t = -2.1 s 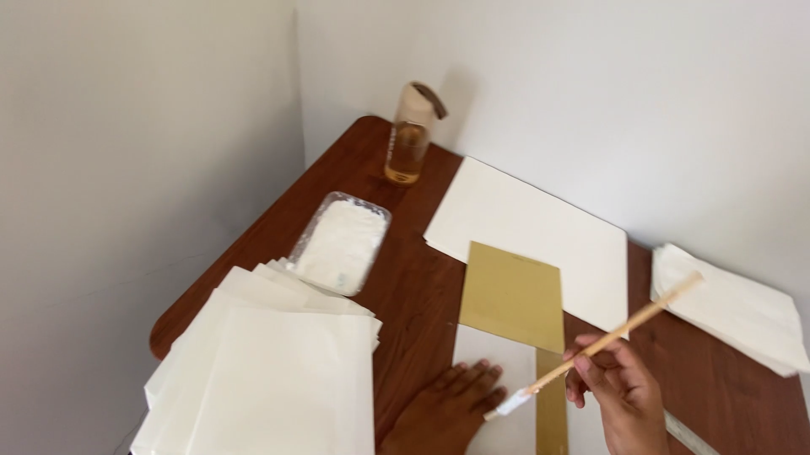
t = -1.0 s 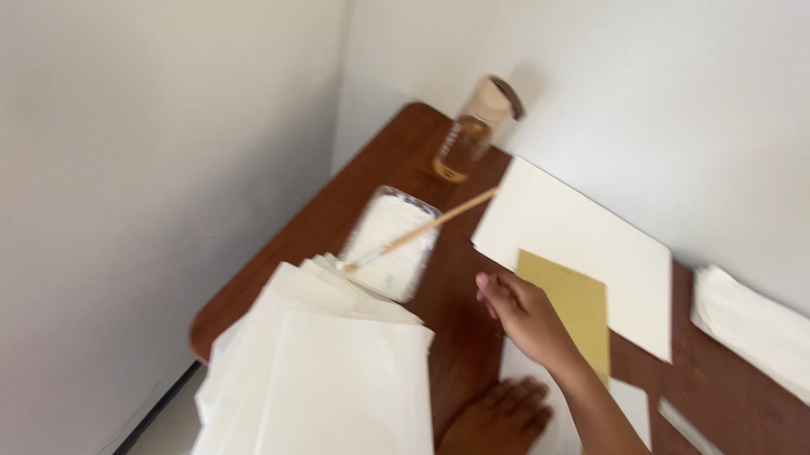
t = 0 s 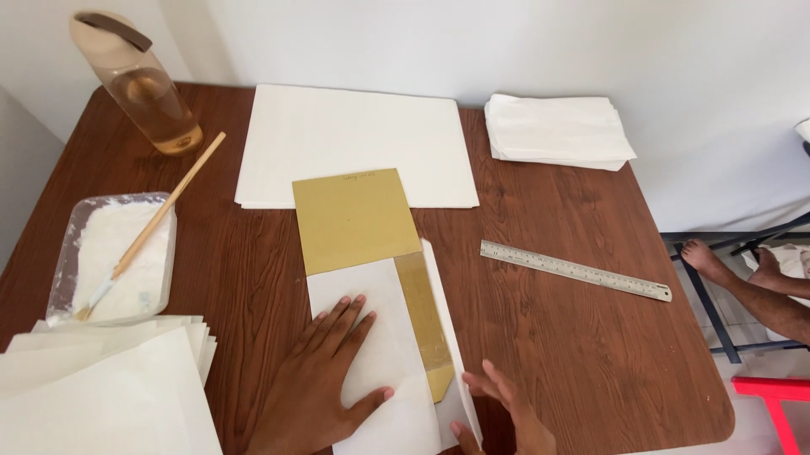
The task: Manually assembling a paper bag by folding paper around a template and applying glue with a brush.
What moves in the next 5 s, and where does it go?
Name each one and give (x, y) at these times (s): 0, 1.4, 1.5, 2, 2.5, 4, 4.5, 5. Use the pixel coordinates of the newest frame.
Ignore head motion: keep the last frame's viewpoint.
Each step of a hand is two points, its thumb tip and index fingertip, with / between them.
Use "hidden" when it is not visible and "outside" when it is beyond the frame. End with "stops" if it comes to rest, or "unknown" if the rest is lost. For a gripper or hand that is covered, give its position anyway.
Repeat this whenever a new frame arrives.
left hand: (392, 386)/(373, 312) (406, 418)/(373, 318) (406, 418)/(373, 317) (409, 422)/(374, 318) (388, 356)/(366, 296) (383, 319)/(375, 280) (382, 320)/(395, 276) (383, 322)/(387, 282)
right hand: (454, 422)/(489, 360) (434, 437)/(429, 439) (431, 437)/(425, 438) (429, 445)/(423, 445) (444, 410)/(447, 340) (434, 345)/(428, 288) (419, 347)/(409, 294) (433, 436)/(426, 410)

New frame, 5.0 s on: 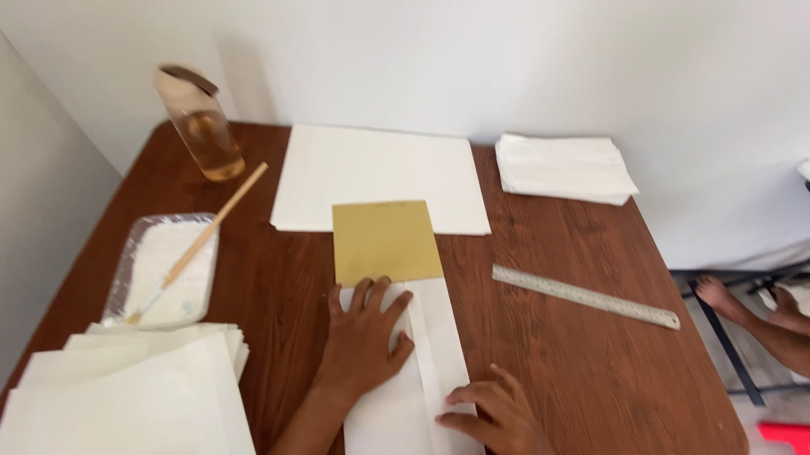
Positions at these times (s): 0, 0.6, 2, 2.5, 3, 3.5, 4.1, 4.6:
white folded paper bag: (408, 373) (404, 377) (403, 377) (404, 378) (402, 378) (397, 388) stops
left hand: (401, 334)/(406, 297) (400, 332)/(406, 292) (401, 332)/(406, 296) (386, 318)/(402, 291) (387, 317)/(400, 294) outside/(398, 444) outside/(387, 410) (377, 442)/(389, 418)
right hand: (449, 439)/(442, 415) (464, 452)/(466, 454) outside (416, 371)/(413, 309) outside outside/(457, 453) (423, 436)/(417, 388) (472, 400)/(455, 387)

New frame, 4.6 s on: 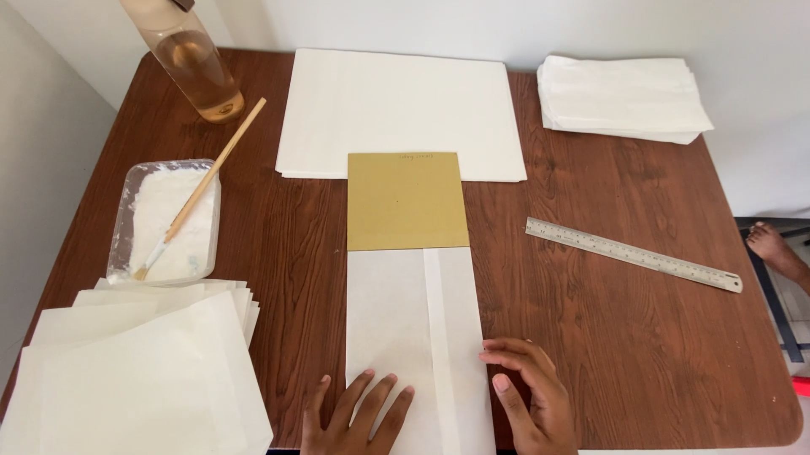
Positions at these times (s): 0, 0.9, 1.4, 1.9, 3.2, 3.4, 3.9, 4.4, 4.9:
white folded paper bag: (415, 354) (416, 360) (412, 356) (415, 354) (420, 363) (418, 367) (419, 367) (415, 330) (414, 325)
left hand: (394, 411)/(408, 388) (417, 406)/(433, 348) (432, 350)/(416, 359) (429, 365)/(406, 373) (444, 398)/(445, 399) outside (436, 425)/(433, 352) (427, 365)/(432, 309) (425, 362)/(434, 309)
right hand: (500, 376)/(480, 358) (459, 383)/(455, 381) (453, 368)/(445, 361) (452, 350)/(449, 370) (444, 444)/(468, 390) (483, 438)/(480, 438) (487, 438)/(468, 429) (493, 386)/(474, 367) (480, 402)/(462, 383)

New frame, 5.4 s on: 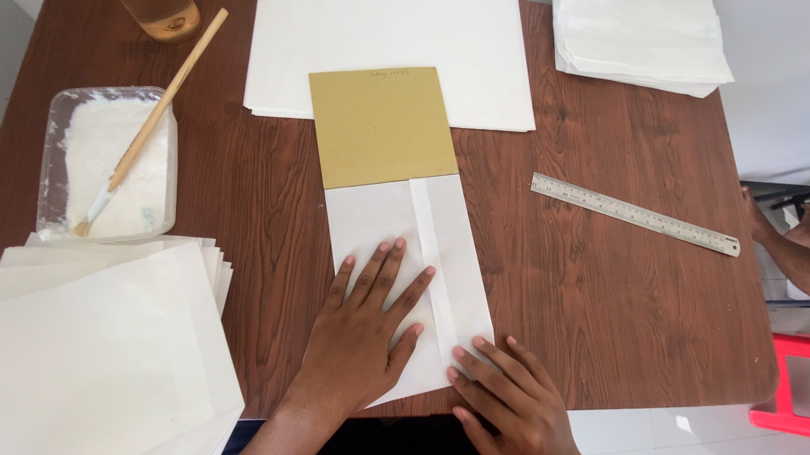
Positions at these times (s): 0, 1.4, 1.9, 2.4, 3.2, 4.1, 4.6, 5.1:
white folded paper bag: (410, 283) (414, 289) (411, 296) (407, 319) (412, 322) (419, 355) (407, 334) (398, 307)
left hand: (420, 324)/(432, 266) (438, 374)/(433, 296) (416, 424)/(406, 323) (397, 440)/(383, 382) (422, 434)/(419, 377) (360, 395)/(415, 356) (382, 364)/(406, 317) (419, 326)/(410, 331)
right hand: (456, 398)/(449, 375) (437, 433)/(433, 353) (453, 443)/(430, 394) (520, 374)/(492, 366) (531, 375)/(503, 373) (507, 390)/(487, 378) (444, 364)/(433, 360) (424, 314)/(429, 330)

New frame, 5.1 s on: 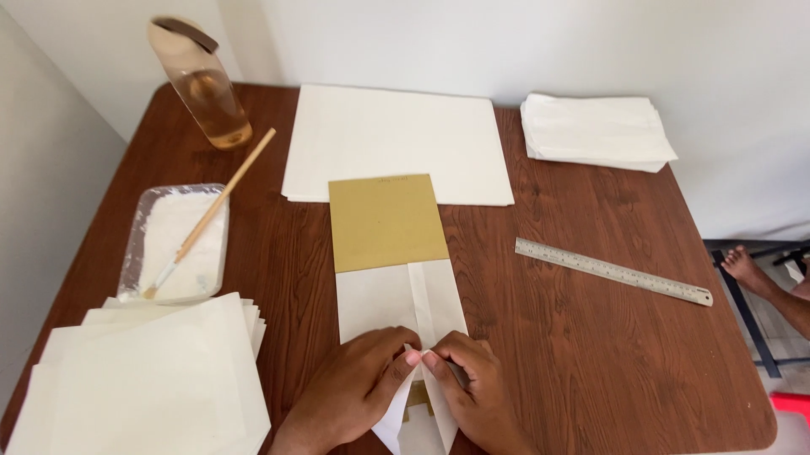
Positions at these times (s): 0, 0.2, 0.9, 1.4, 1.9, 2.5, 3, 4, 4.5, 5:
wooden glue brush: (213, 210) (213, 210) (213, 210) (213, 210) (213, 210) (213, 210) (213, 210) (220, 218) (212, 171) (320, 194)
white folded paper bag: (405, 351) (404, 350) (409, 348) (411, 351) (412, 351) (419, 362) (443, 395) (247, 345) stops
left hand: (421, 360)/(415, 372) (416, 352)/(402, 366) (407, 333)/(405, 345) (403, 334)/(404, 333) (396, 356)/(412, 322) (393, 356)/(410, 316) (398, 371)/(424, 334) unknown
right hand: (427, 358)/(432, 375) (431, 351)/(427, 367) (432, 340)/(427, 350) (425, 337)/(427, 342) (418, 354)/(420, 327) outside (416, 430)/(420, 365) (208, 177)/(221, 199) (174, 150)/(184, 170) (297, 160)/(333, 161)

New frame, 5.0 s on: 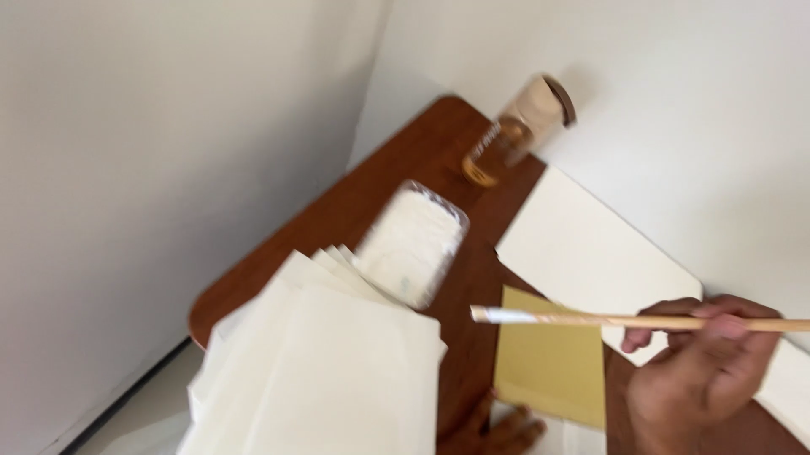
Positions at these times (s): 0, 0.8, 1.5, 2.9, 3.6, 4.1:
wooden glue brush: (645, 321) outside outside outside outside outside
white folded paper bag: (557, 437) outside outside outside outside outside
left hand: (515, 454)/(538, 434) outside outside outside outside outside
right hand: (735, 320)/(702, 313) outside outside outside outside outside

